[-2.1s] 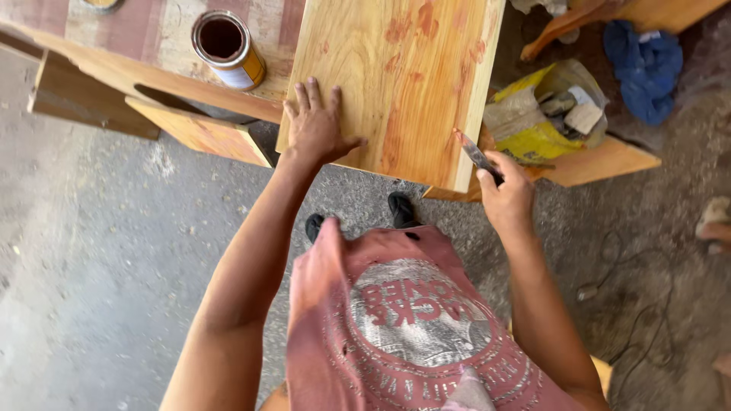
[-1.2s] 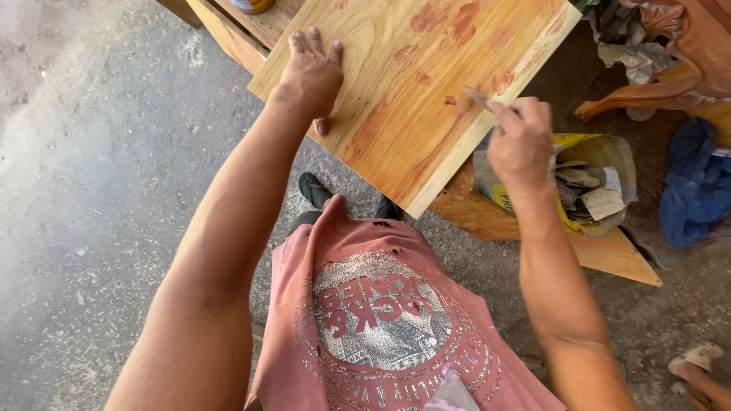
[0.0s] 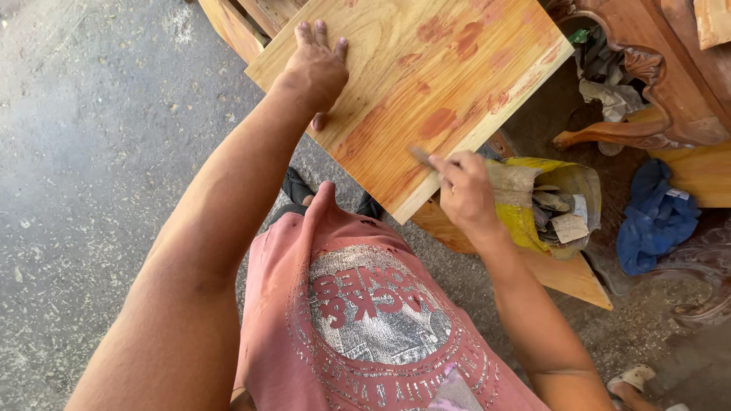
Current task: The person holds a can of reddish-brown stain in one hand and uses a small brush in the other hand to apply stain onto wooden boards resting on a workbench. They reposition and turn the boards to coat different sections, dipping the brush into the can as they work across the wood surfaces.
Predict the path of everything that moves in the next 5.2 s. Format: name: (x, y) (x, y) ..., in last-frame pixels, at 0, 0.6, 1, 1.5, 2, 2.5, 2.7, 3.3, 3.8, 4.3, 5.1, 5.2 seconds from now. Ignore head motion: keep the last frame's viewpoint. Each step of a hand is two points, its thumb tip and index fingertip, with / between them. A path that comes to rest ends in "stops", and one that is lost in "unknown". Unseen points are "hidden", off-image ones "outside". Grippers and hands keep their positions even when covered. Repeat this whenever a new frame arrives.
open tin can of reddish-brown stain: outside outside outside outside outside outside outside outside (285, 91) (325, 59) (336, 31) (336, 31)
small knife-like stain applicator: (425, 158) (433, 142) (422, 141) (426, 129) (475, 136) (410, 171) (446, 177) (419, 203) (322, 124) (415, 204) (428, 199) (427, 196)
left hand: (309, 130)/(340, 38) (311, 131)/(342, 39) (314, 135)/(341, 43) (311, 133)/(341, 47) (310, 132)/(341, 49) (322, 124)/(344, 39) (324, 127)/(316, 72) outside (303, 149)/(328, 84) (343, 102)/(334, 35) (325, 137)/(312, 93) (334, 108)/(299, 30)
right hand: (458, 161)/(449, 151) (460, 145)/(451, 131) (437, 140)/(443, 147) (444, 127)/(442, 127) (485, 151)/(481, 154) (420, 183)/(415, 169) (453, 189)/(455, 177) (413, 228)/(423, 212) (316, 137)/(321, 126) (414, 224)/(423, 212) (433, 216)/(437, 202) (431, 213)/(437, 199)

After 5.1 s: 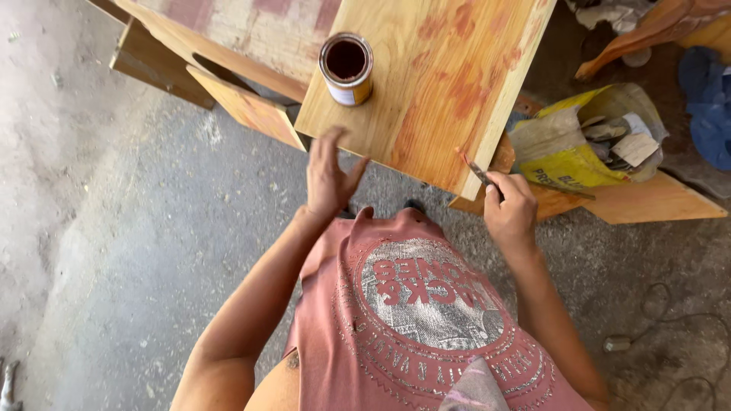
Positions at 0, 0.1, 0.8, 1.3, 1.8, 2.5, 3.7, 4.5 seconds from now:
open tin can of reddish-brown stain: (347, 70) (347, 70) (376, 45) stops
small knife-like stain applicator: (480, 174) (478, 171) (426, 146) (428, 133) (424, 138) (446, 141) (425, 138) (441, 156)
left hand: (368, 158)/(345, 126) (367, 131)/(320, 81) (396, 54)/(363, 6) (400, 56)/outside (400, 55)/outside (400, 54)/outside (396, 55)/(368, 4) (397, 53)/(370, 6)
right hand: (491, 186)/(490, 172) (489, 184)/(488, 170) (438, 159)/(436, 149) (440, 146)/(432, 133) (428, 147)/(422, 137) (450, 156)/(444, 144) (436, 139)/(428, 128) (447, 170)/(444, 160)

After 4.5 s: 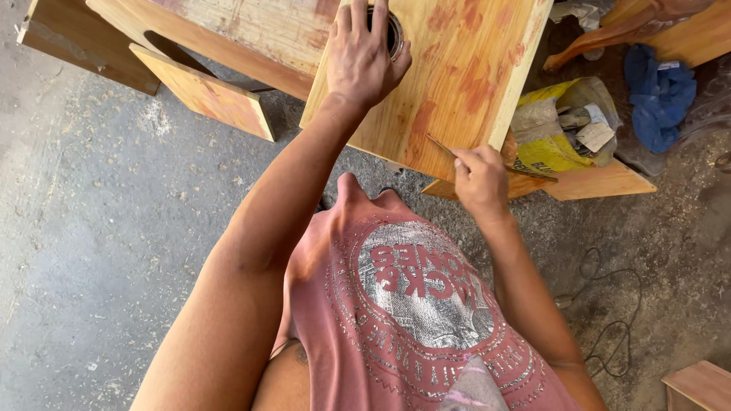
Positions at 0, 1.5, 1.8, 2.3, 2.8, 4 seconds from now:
open tin can of reddish-brown stain: (384, 34) (377, 34) (366, 38) (415, 133) (372, 53) (344, 51)
small knife-like stain applicator: (445, 150) (440, 141) (451, 147) (430, 130) (516, 172) (503, 100)
left hand: (405, 43)/outside (392, 57)/outside (385, 69)/(354, 17) (402, 158)/(413, 96) (393, 81)/(352, 34) (366, 61)/(325, 37)
right hand: (451, 164)/(448, 154) (451, 151)/(451, 145) (460, 154)/(457, 142) (428, 140)/(434, 136) (522, 190)/(529, 182) (521, 116)/(510, 106)

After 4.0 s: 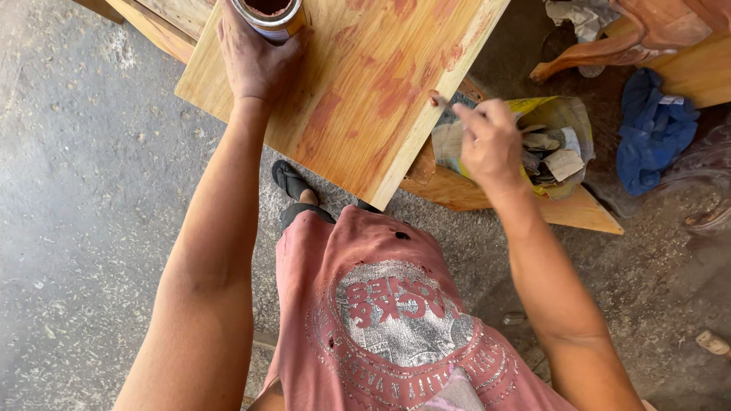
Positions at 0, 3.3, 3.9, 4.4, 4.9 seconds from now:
open tin can of reddish-brown stain: (272, 14) (282, 27) stops
small knife-like stain applicator: (449, 107) (421, 131) (466, 92) (439, 119) (484, 59)
left hand: (299, 30)/outside (299, 34)/(258, 2) stops
right hand: (466, 130)/(456, 115) (446, 145)/(427, 132) (473, 128)/(458, 119) (465, 117)/(450, 104) (485, 100)/(470, 89)

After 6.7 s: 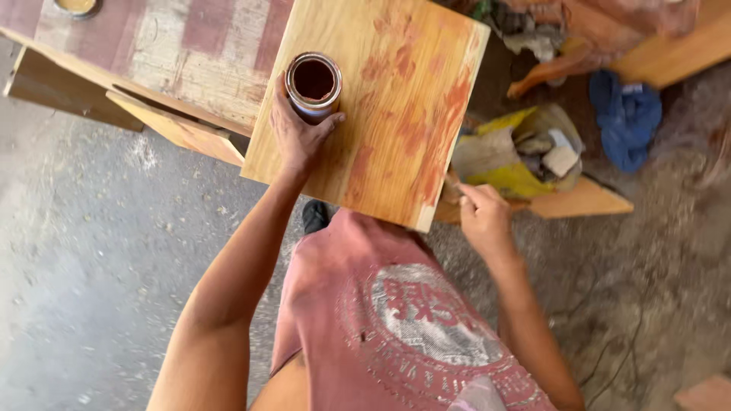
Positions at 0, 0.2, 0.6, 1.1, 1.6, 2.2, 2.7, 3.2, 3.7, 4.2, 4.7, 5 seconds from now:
open tin can of reddish-brown stain: (313, 85) (323, 85) (272, 160) (268, 182) (326, 192) (314, 109) (301, 94) stops
small knife-like stain applicator: (457, 185) (455, 198) (466, 159) (408, 182) (334, 204) (473, 164) (471, 105) (467, 89) (466, 76) (456, 118) (477, 55) (472, 77)
left hand: (343, 115)/(280, 73) (346, 117)/(300, 68) (295, 179)/(256, 133) (282, 204)/(242, 154) (323, 220)/(324, 163) (327, 133)/(292, 89) (329, 110)/(284, 89) stops
right hand: (465, 198)/(459, 184) (464, 214)/(463, 198) (470, 168)/(469, 157) (421, 197)/(414, 181) (339, 213)/(338, 198) (483, 182)/(483, 166) (491, 121)/(483, 107) (486, 100)/(475, 89) (479, 95)/(469, 84) (478, 109)/(466, 99) (483, 72)/(475, 64) (485, 78)/(476, 69)

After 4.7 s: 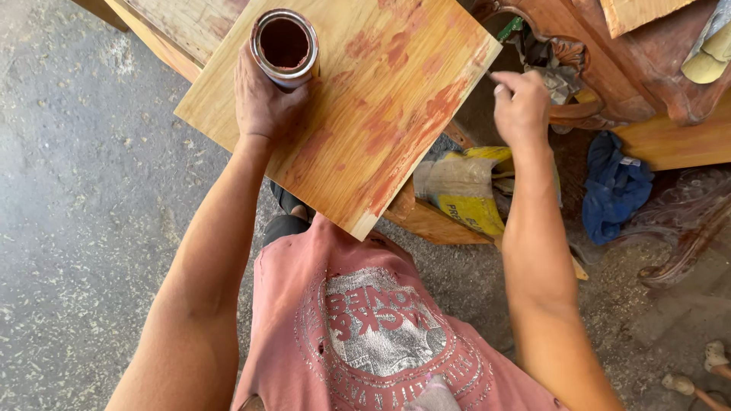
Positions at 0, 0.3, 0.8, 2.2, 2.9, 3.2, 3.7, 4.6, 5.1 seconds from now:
open tin can of reddish-brown stain: (286, 48) (286, 49) (286, 49) (287, 52) (288, 52) (286, 52) (287, 50) (291, 55) (307, 62)
small knife-like stain applicator: (487, 73) (475, 95) (487, 79) (490, 76) (505, 50) (504, 64) (425, 106) (438, 137) (381, 231)
left hand: (315, 79)/(265, 34) (314, 80)/(263, 35) (312, 78)/(264, 33) (314, 80)/(264, 35) (316, 80)/(264, 33) (314, 83)/(261, 34) (314, 79)/(262, 33) (316, 77)/(265, 30) (319, 93)/(287, 40)
right hand: (487, 94)/(482, 82) (488, 101)/(482, 88) (495, 104)/(487, 90) (499, 84)/(493, 69) (506, 67)/(504, 51) (502, 87)/(500, 71) (454, 100)/(449, 88) (443, 156)/(435, 142) (392, 247)/(392, 236)

